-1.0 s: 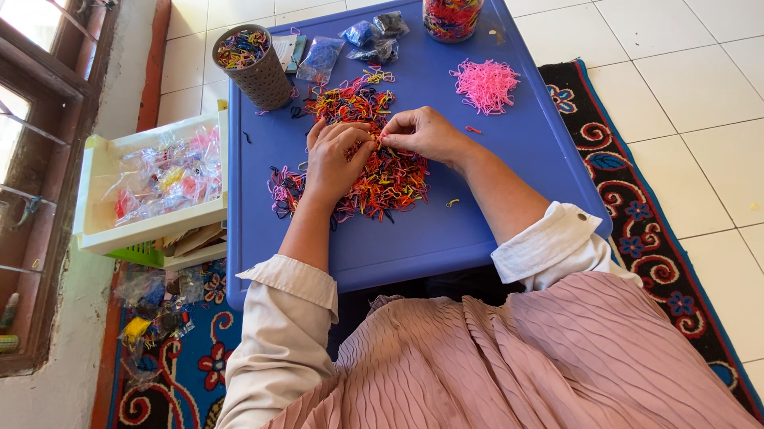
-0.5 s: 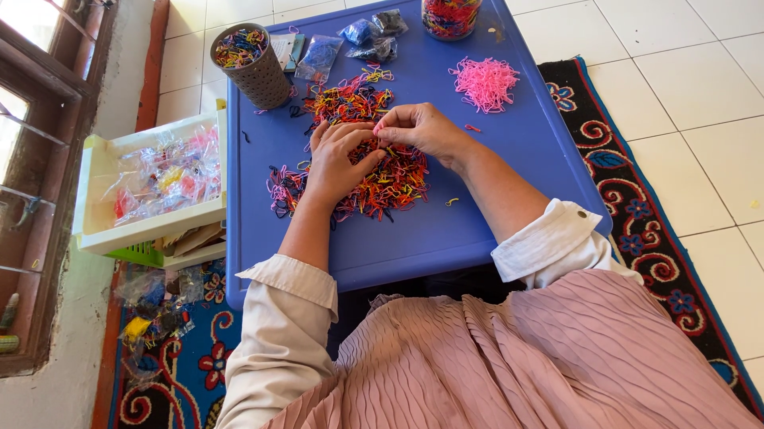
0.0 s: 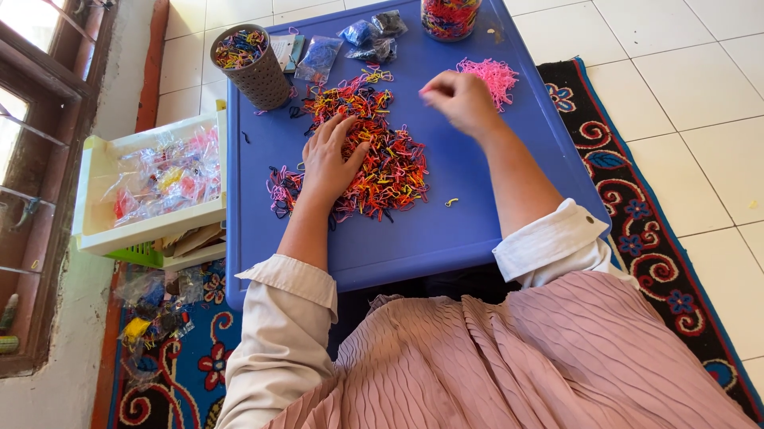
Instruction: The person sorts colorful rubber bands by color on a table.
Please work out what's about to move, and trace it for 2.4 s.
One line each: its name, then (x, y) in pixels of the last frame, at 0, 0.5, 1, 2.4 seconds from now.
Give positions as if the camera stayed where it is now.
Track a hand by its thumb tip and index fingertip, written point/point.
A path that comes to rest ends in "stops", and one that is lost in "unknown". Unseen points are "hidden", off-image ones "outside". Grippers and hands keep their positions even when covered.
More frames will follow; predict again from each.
pink rubber band: (424, 92) (471, 89) hidden hidden
left hand: (366, 142)/(355, 117) (365, 143)/(355, 121) (367, 141)/(356, 121) (363, 140)/(371, 130)
right hand: (423, 96)/(420, 94) (469, 89)/(473, 90) (418, 123)/(417, 118) (406, 138)/(402, 135)

